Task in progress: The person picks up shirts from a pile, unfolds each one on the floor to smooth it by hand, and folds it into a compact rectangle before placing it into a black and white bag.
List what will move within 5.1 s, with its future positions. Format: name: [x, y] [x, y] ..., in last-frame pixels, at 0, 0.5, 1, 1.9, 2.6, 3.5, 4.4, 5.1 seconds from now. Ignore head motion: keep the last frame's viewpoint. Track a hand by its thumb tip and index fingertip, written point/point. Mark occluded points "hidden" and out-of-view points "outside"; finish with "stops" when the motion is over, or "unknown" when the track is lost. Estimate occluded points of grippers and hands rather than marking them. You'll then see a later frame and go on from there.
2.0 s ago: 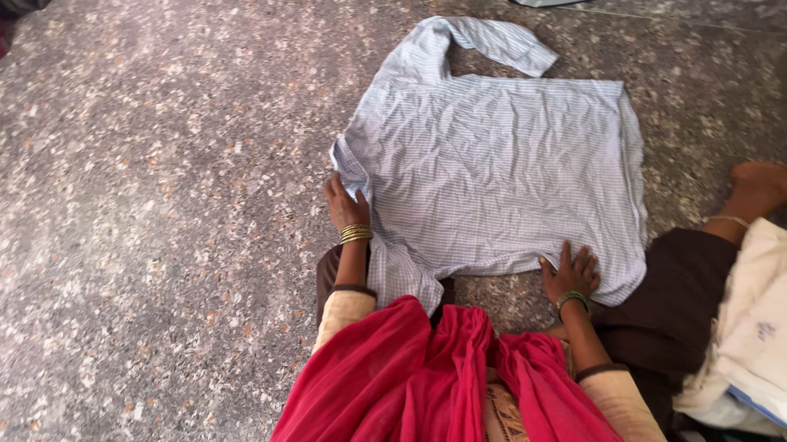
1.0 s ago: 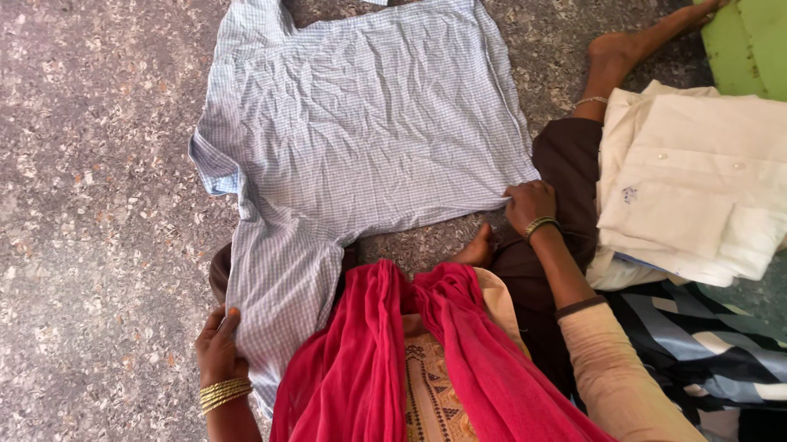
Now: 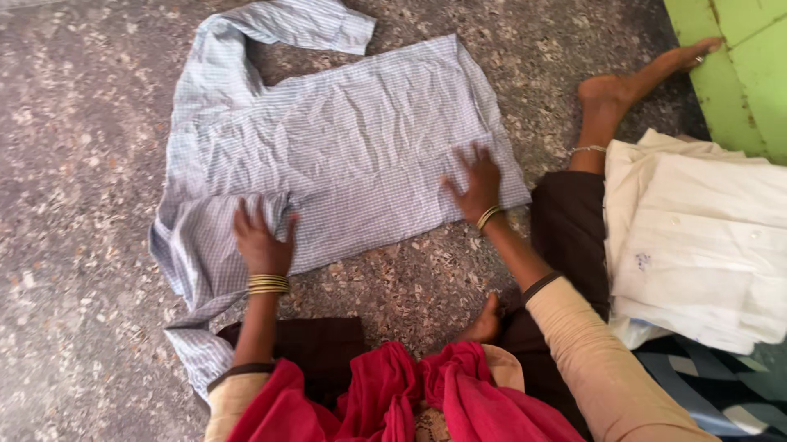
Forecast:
light blue checked shirt: [338, 160] [345, 188] [308, 206] [327, 187] [332, 186] [350, 182] [325, 178] [337, 158]
left hand: [294, 216]/[251, 196] [275, 287]/[242, 271] [239, 390]/[180, 395] [314, 327]/[301, 310] [255, 253]/[262, 249] [254, 258]/[261, 253] [252, 280]/[198, 302] [325, 196]/[285, 180]
right hand: [442, 177]/[456, 148] [442, 241]/[458, 206] [426, 258]/[426, 240] [433, 225]/[437, 187] [477, 203]/[479, 168] [490, 202]/[502, 170] [495, 170]/[507, 148] [412, 153]/[433, 119]

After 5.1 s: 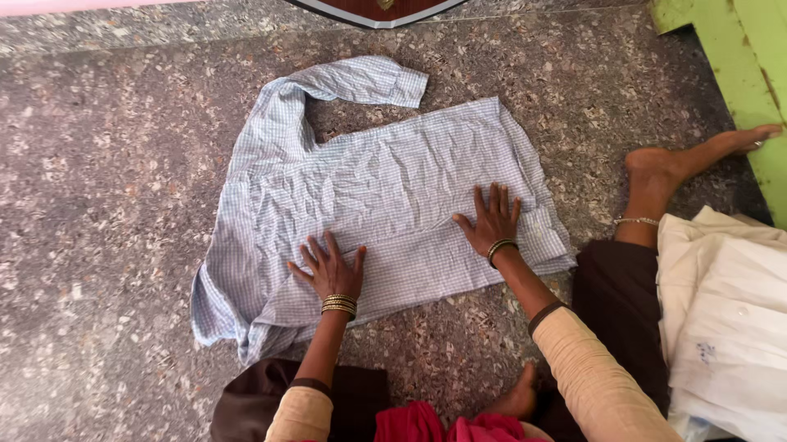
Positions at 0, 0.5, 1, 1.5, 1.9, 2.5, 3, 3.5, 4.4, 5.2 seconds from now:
light blue checked shirt: [381, 215] [375, 220] [381, 232] [367, 264] [351, 257] [376, 246] [341, 285] [354, 277] [383, 274] [383, 269]
left hand: [365, 251]/[329, 230] [276, 165]/[236, 148] [263, 187]/[253, 174] [285, 291]/[270, 276] [297, 253]/[268, 235] [310, 247]/[295, 238] [301, 249]/[277, 234] [303, 270]/[304, 272] [295, 268]/[299, 270] [281, 257]/[276, 260]
right hand: [455, 218]/[477, 187] [461, 131]/[478, 99] [482, 149]/[468, 134] [517, 235]/[494, 214] [390, 172]/[394, 154] [359, 92]/[366, 85] [411, 49]/[411, 24] [529, 69]/[541, 35] [517, 153]/[520, 162] [400, 266]/[410, 231]

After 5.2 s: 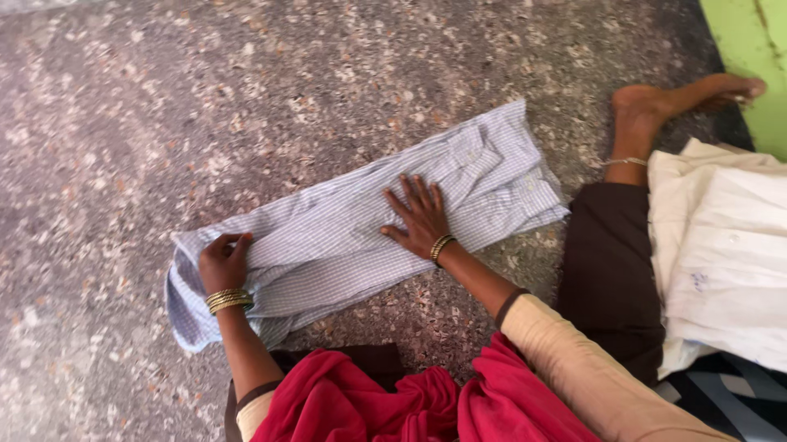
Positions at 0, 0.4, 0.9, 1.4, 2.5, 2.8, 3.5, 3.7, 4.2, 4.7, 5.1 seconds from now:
light blue checked shirt: [363, 233] [362, 224] [355, 220] [350, 212] [357, 238] [424, 271] [421, 271] [419, 272] [419, 272] [410, 268] [395, 274]
left hand: [248, 236]/[243, 239] [283, 222]/[250, 207] [328, 230]/[295, 198] [320, 230]/[294, 212] [300, 257]/[299, 249] [405, 289]/[354, 277] [362, 281]/[342, 262] [379, 321]/[374, 290] [483, 299]/[448, 265] [381, 265]/[392, 250] [380, 272]/[375, 256]
right hand: [382, 228]/[387, 189] [433, 183]/[450, 150] [512, 151]/[551, 143] [470, 140]/[513, 124] [419, 238]/[423, 224] [486, 276]/[493, 264] [493, 278]/[495, 271] [494, 279]/[496, 272] [495, 280]/[498, 277] [422, 314]/[436, 261] [424, 309]/[430, 282]

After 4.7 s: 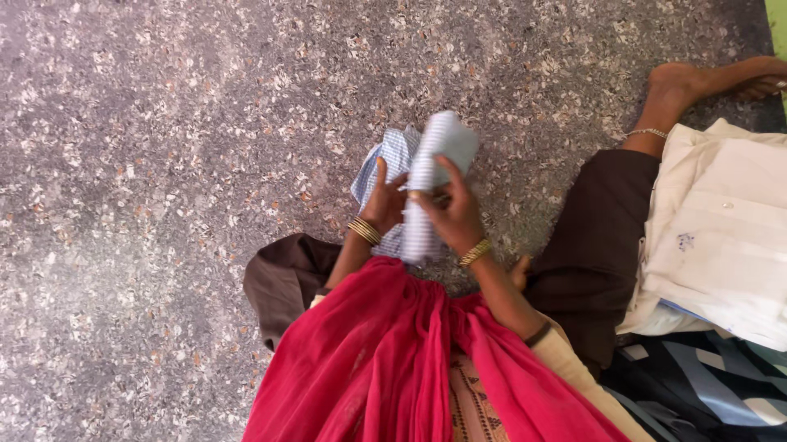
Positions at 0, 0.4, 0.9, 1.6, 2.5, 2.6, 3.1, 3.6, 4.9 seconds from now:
light blue checked shirt: [418, 178] [404, 187] [398, 194] [718, 295] outside outside outside outside outside
white long-sleeved shirt: [726, 236] [726, 236] [726, 236] [726, 236] [726, 236] [726, 236] [726, 236] [726, 236] [353, 231]
left hand: [392, 171]/[408, 171] [391, 178]/[391, 172] [388, 180]/[373, 173] [648, 290]/[630, 258] outside outside outside outside [410, 230]/[422, 218]
right hand: [415, 198]/[438, 158] [423, 215]/[435, 198] [417, 213]/[430, 199] [720, 391]/[682, 328] outside outside [681, 372]/[722, 376] outside [419, 287]/[417, 251]

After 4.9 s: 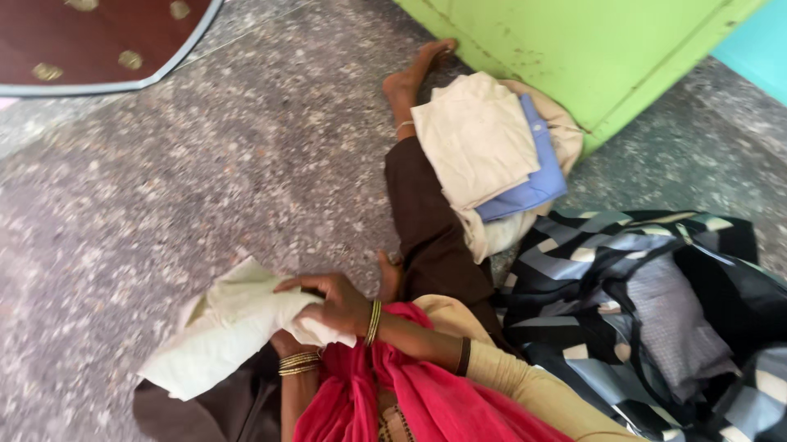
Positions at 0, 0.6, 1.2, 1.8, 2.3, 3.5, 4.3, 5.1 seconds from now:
white long-sleeved shirt: [234, 322] [279, 248] [302, 235] [296, 227] [288, 251] [309, 248] [310, 261] [283, 255]
left hand: [277, 285]/[287, 271] [294, 293]/[271, 294] [368, 277]/[355, 251] [295, 281]/[249, 291] [211, 303]/[211, 294] [288, 318]/[291, 307] [280, 310]/[290, 300] [201, 324]/[201, 328]
right hand: [301, 317]/[281, 292] [348, 281]/[352, 257] [358, 261]/[372, 244] [352, 254]/[357, 241] [356, 220]/[364, 237] [313, 326]/[298, 283] [329, 264]/[319, 257] [366, 163]/[378, 146]

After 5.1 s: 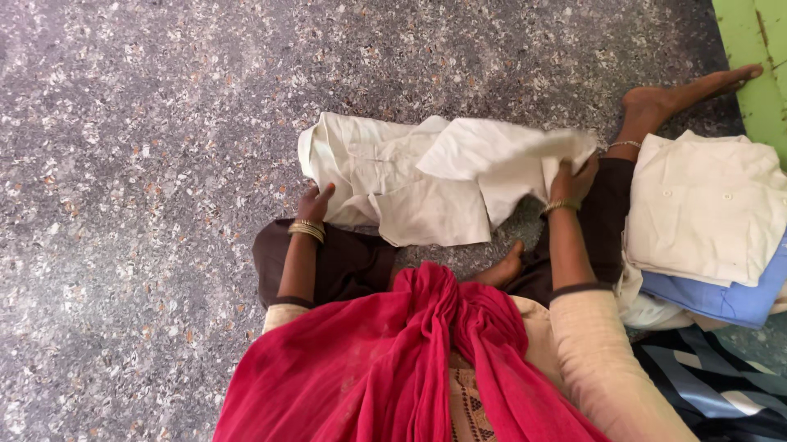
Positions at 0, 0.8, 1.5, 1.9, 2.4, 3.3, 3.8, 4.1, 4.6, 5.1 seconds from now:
white long-sleeved shirt: [430, 178] [364, 174] [370, 149] [363, 143] [370, 148] [377, 150] [385, 157] [375, 152] [336, 156] [337, 146]
left hand: [334, 182]/[329, 184] [317, 187]/[275, 179] [320, 183]/[280, 180] [353, 196]/[348, 193] [136, 196]/[133, 184] [371, 174]/[353, 126] outside [326, 110]/[285, 70] [278, 213]/[257, 184] [384, 190]/[364, 163]
right hand: [566, 154]/[588, 146] [456, 209]/[476, 192] [449, 216]/[461, 194] [438, 219]/[445, 198] [452, 227]/[456, 211] [433, 226]/[450, 203] [434, 221]/[453, 198] [432, 222]/[452, 201] [431, 229]/[452, 203] [450, 206]/[463, 185]

